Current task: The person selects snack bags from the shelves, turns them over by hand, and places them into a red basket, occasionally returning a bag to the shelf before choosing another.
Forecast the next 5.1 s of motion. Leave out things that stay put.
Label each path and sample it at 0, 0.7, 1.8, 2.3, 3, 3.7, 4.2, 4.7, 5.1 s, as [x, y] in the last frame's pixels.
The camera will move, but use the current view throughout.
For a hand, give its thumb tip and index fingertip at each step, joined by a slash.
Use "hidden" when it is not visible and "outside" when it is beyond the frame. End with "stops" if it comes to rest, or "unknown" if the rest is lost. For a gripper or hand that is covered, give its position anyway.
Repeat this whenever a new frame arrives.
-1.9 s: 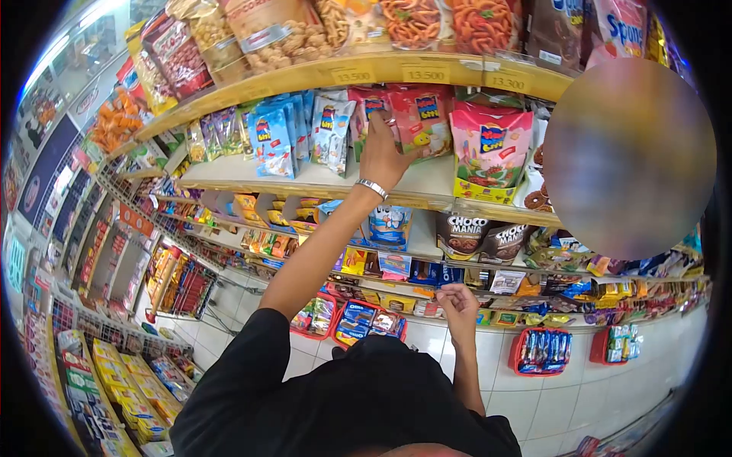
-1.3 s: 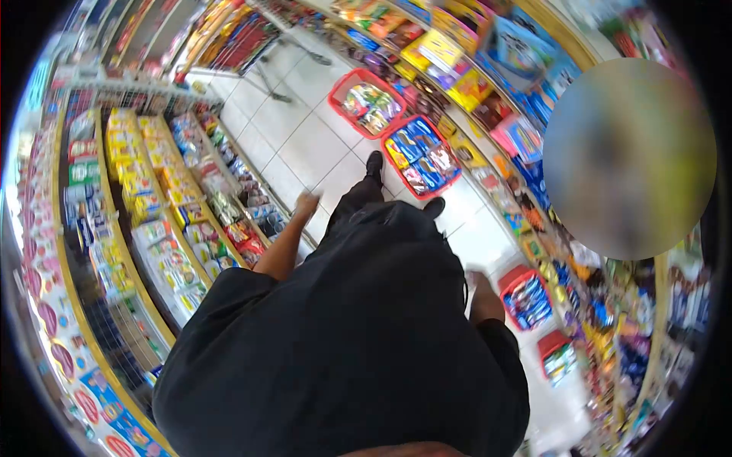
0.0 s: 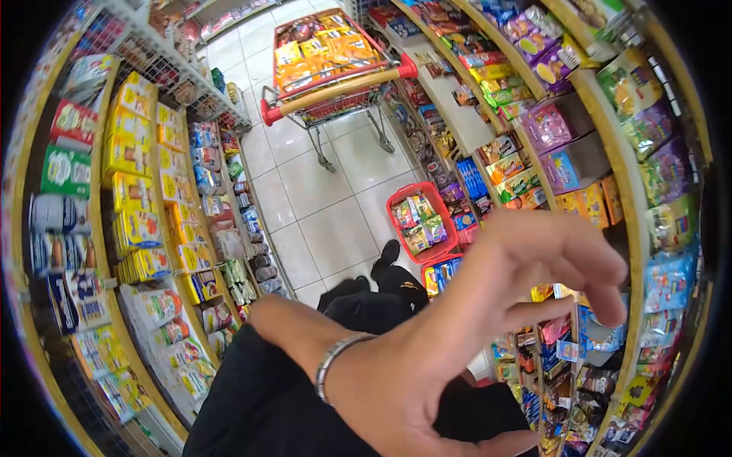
red Mini Bitti snack pouch: [416, 239] [412, 186] [432, 175] [413, 188] [420, 200] [423, 187] [421, 171] [415, 169] [427, 180]
left hand: outside/[577, 258] [338, 245]/[328, 230] [376, 234]/[377, 215] [424, 192]/[426, 188] [422, 152]/[429, 149] [414, 155]/[418, 151] [398, 156]/[409, 151] [395, 155]/[399, 151] [404, 162]/[408, 157]
right hand: [506, 266]/[508, 262] [407, 222]/[409, 222] [416, 223]/[421, 226] [426, 216]/[433, 214] [461, 225]/[462, 227] [439, 218]/[450, 214] [427, 208]/[437, 204] [424, 212]/[430, 213] [430, 225]/[436, 231]

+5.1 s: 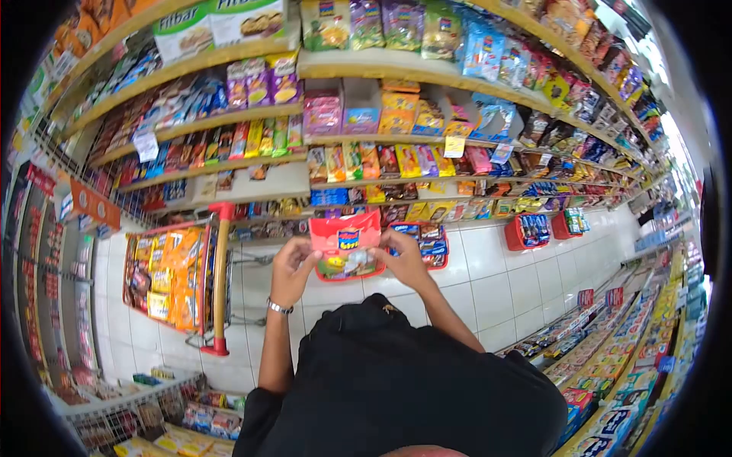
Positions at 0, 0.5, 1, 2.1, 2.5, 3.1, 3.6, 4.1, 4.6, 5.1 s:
red Mini Bitti snack pouch: [347, 243] [420, 211] [487, 175] [576, 126] [549, 74] [554, 78] [542, 72] stops
left hand: [319, 255]/[316, 249] [395, 230]/[390, 215] [476, 196]/[467, 189] [514, 186]/[506, 173] [502, 217]/[495, 209] [498, 233]/[490, 224] [500, 235]/[489, 225] [499, 239]/[489, 230] [553, 128]/[553, 119] [528, 71]/[535, 63]
right hand: [373, 252]/[378, 248] [436, 228]/[435, 225] [495, 200]/[499, 194] [569, 135]/[574, 126] [549, 87]/[559, 80] [549, 91]/[562, 86] [530, 84]/[531, 78] [528, 87]/[527, 82] [537, 94]/[536, 84] [538, 85]/[533, 78]

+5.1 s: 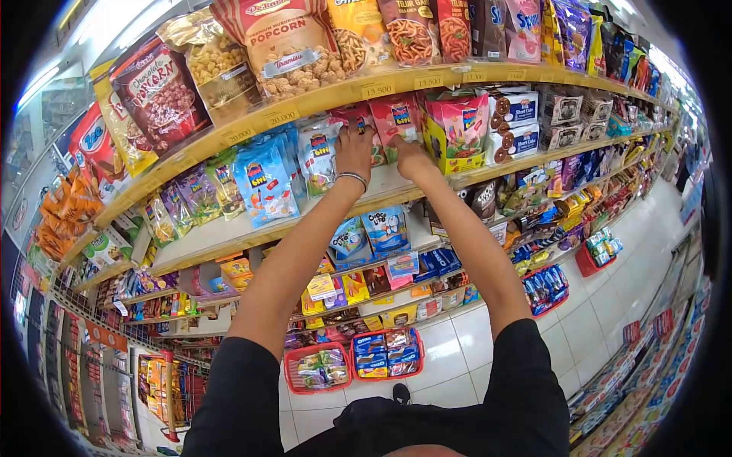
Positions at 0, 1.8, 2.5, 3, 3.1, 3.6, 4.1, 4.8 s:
yellow-green Mini Bitti snack pouch: hidden hidden [310, 363] [310, 363] [310, 363] [310, 363] [311, 361] [301, 423]
left hand: [364, 149]/[368, 129] [325, 348]/[325, 344] [258, 425]/[261, 425] [256, 419]/[258, 419] [269, 410]/[267, 409] [312, 376]/[303, 366] [305, 367]/[302, 365] [279, 424]/[286, 419]
right hand: [402, 154]/[394, 145] [461, 434]/[469, 432] [367, 356]/[369, 353] [306, 450]/[317, 448] [301, 451]/[314, 448] [314, 448]/[325, 444] [318, 449]/[328, 445] [318, 434]/[324, 430]

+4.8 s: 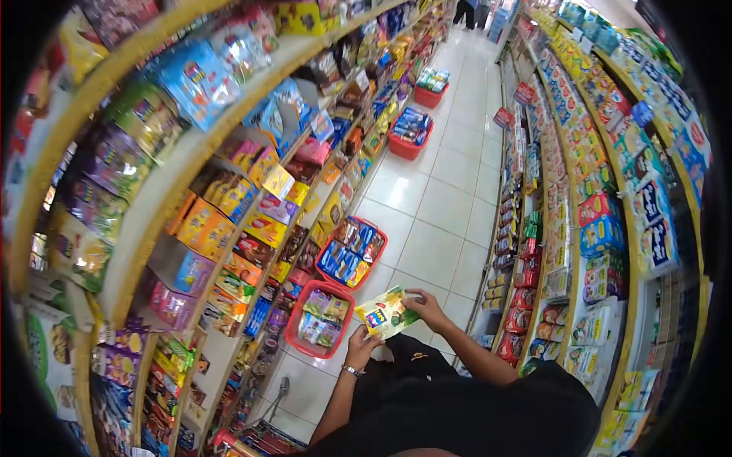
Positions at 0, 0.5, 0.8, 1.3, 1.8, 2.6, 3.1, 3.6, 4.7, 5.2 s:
yellow-green Mini Bitti snack pouch: [387, 314] [431, 328] [442, 332] [370, 355] [311, 419] [327, 402] [346, 327] [352, 192] [221, 248] [203, 262]
left hand: [379, 335]/[375, 326] [396, 349]/[396, 330] [410, 346]/[409, 331] [370, 366]/[353, 351] [282, 427]/[280, 424] [296, 401]/[293, 398] [298, 327]/[299, 321] [369, 211]/[352, 205] [249, 258]/[220, 276] [209, 296]/[190, 303]
right hand: [410, 297]/[406, 295] [460, 326]/[458, 305] [476, 329]/[473, 311] [387, 355]/[381, 343] [297, 414]/[289, 404] [344, 385]/[332, 374] [368, 339]/[347, 317] [370, 197]/[359, 187] [346, 184]/[332, 181] [353, 182]/[341, 178]

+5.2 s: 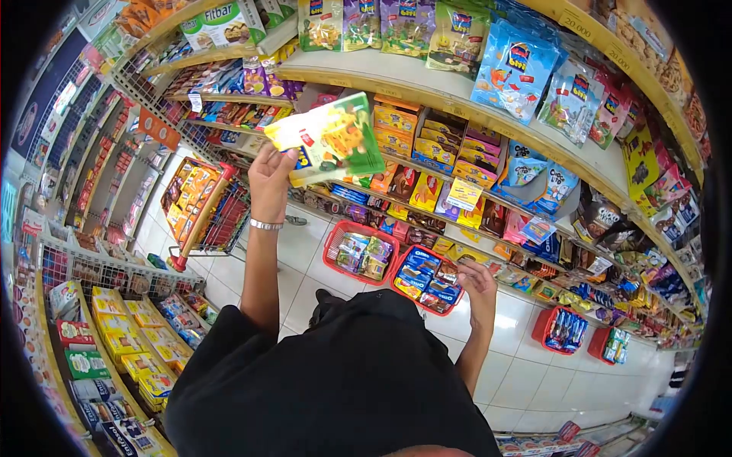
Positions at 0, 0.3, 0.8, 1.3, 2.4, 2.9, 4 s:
yellow-green Mini Bitti snack pouch: [326, 141] [397, 233] [481, 255] [604, 240] [392, 198] [319, 19] hidden
left hand: [295, 153]/[291, 138] [364, 215]/[366, 194] [400, 240]/[409, 216] [401, 250]/[410, 239] [389, 207]/[376, 175] [315, 24]/[293, 7] unknown
right hand: [461, 276]/[467, 263] [439, 287]/[446, 260] [471, 275]/[478, 260] [590, 255]/[598, 241] [395, 259]/[406, 227] [428, 348]/[431, 347] unknown

